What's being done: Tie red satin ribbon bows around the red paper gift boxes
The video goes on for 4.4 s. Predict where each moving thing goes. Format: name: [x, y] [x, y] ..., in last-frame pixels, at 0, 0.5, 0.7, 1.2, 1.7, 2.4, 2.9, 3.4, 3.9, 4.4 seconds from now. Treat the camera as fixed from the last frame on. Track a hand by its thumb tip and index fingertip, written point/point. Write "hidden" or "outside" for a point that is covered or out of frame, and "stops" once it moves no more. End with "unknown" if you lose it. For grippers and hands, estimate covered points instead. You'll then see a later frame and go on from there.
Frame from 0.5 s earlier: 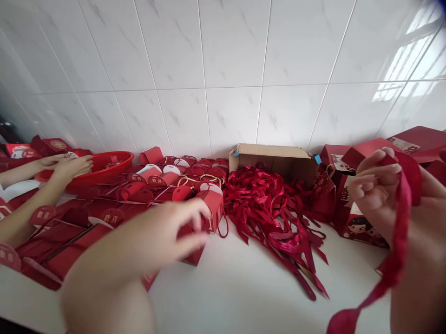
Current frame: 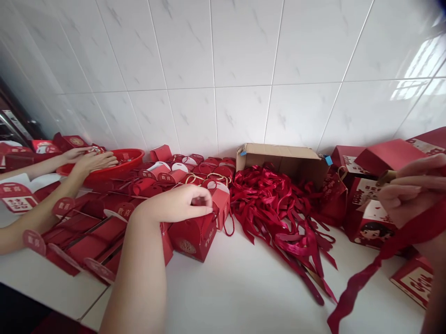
small red gift box with round gold emblem: [193, 232] [196, 231] [208, 236] [277, 247] [284, 248] [284, 248] [272, 246] stops
red satin ribbon: [401, 227] [385, 223] [379, 221] [290, 240] [289, 203] [301, 247] [314, 263] [311, 258] [313, 262] [313, 263]
left hand: [206, 213]/[205, 214] [194, 215]/[194, 211] [208, 213]/[201, 214] [287, 222]/[293, 208] [273, 203]/[266, 200] [289, 221]/[289, 209] [271, 229]/[280, 228] [277, 233]/[277, 232] [283, 232]/[282, 231] [285, 229]/[285, 231]

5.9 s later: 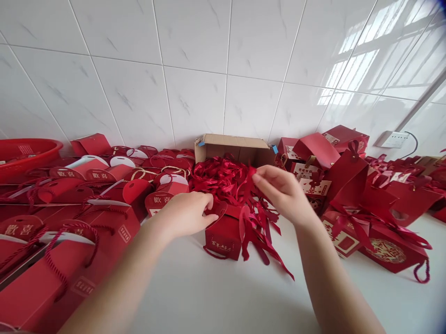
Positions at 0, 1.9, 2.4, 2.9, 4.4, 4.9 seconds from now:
red satin ribbon: [245, 199] [245, 236] [244, 235] [198, 198] [211, 192] [208, 197]
left hand: [216, 213]/[209, 214] [213, 215]/[200, 225] [210, 210]/[208, 213] [187, 198]/[183, 200] [207, 191]/[211, 169] [199, 158]/[208, 160]
right hand: [254, 179]/[256, 188] [220, 207]/[226, 218] [216, 208]/[217, 218] [254, 222]/[255, 219] [245, 198]/[239, 184] [260, 171]/[257, 180]

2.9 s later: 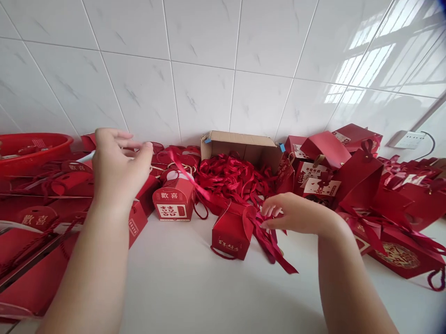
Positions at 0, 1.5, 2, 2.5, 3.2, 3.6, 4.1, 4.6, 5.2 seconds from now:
small red gift box with round gold emblem: [232, 234] [232, 234] [232, 234] [229, 246] [216, 254] [215, 254] [215, 254] [215, 267] [221, 269]
red satin ribbon: [206, 194] [219, 189] [217, 193] [207, 194] [210, 191] [236, 186] [227, 198] [216, 228] [220, 231]
left hand: [195, 194]/[190, 195] [215, 187]/[219, 165] [210, 153]/[218, 156] unknown
right hand: [262, 220]/[263, 217] [253, 196]/[246, 181] [271, 168]/[267, 177] [269, 175]/[266, 178] [275, 174]/[268, 170] [245, 193]/[232, 194] [246, 192]/[228, 192] [279, 220]/[292, 235] [230, 233]/[240, 233]

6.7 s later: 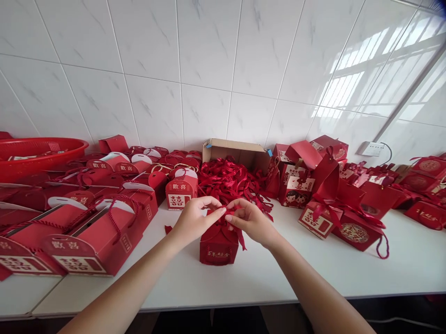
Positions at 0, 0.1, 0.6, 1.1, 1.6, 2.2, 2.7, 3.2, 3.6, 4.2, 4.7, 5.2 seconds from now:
small red gift box with round gold emblem: [219, 243] [219, 243] [222, 244] [221, 246] [221, 247] [219, 248] [217, 251] stops
red satin ribbon: [226, 219] [226, 219] [218, 219] [223, 214] [220, 218] [222, 221] [223, 220] [228, 232] [227, 232] [229, 236] [229, 237] [227, 234]
left hand: [228, 208]/[224, 213] [226, 208]/[223, 212] [212, 216]/[200, 231] [217, 196]/[224, 197] [217, 223]/[211, 223] [217, 218]/[212, 219] [219, 224]/[219, 225] [219, 227]/[221, 227] [215, 224]/[220, 226] [216, 222]/[213, 226] [214, 218]/[210, 220] [215, 216]/[208, 226]
right hand: [225, 216]/[225, 212] [224, 217]/[223, 217] [223, 217]/[223, 222] [219, 218]/[222, 233] [223, 219]/[224, 215] [221, 222]/[221, 230] [225, 224]/[220, 228] [229, 231]/[231, 224] [230, 222]/[223, 221] [232, 232]/[215, 242] [230, 234]/[215, 247] [229, 231]/[215, 246]

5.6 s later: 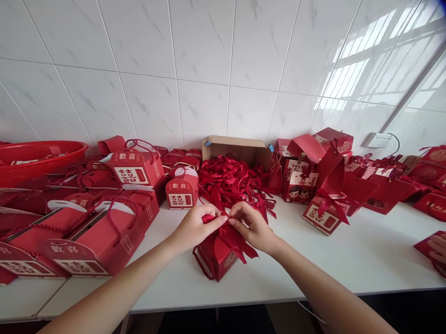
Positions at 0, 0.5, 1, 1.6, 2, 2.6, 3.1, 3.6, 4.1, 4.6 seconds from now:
small red gift box with round gold emblem: [217, 254] [222, 252] [222, 253] [227, 253] [233, 253] [300, 186] [307, 201] [306, 204] stops
red satin ribbon: [229, 230] [233, 230] [233, 230] [235, 231] [238, 233] [309, 177] [306, 191] [308, 195] stops
small red gift box with double happiness print: [182, 188] [182, 188] [182, 188] [182, 188] [182, 188] [182, 186] [180, 184] [208, 213] [214, 223] [213, 219]
red satin ribbon: hidden hidden hidden hidden hidden hidden hidden [253, 210] [288, 191] [234, 231]
left hand: [226, 217]/[212, 228] [230, 224]/[211, 230] [229, 221]/[208, 229] [233, 229]/[211, 228] [233, 222]/[217, 230] [193, 193]/[184, 180] [188, 193]/[170, 176] [201, 215]/[200, 196] [213, 209]/[221, 205] [245, 237]/[249, 261]
right hand: [231, 220]/[229, 219] [236, 212]/[247, 210] [238, 213]/[250, 216] [240, 212]/[255, 216] [273, 292]/[245, 209] [298, 192]/[319, 183] [295, 198]/[322, 187] [249, 205]/[249, 209] [282, 178]/[293, 201] [254, 234]/[235, 230]

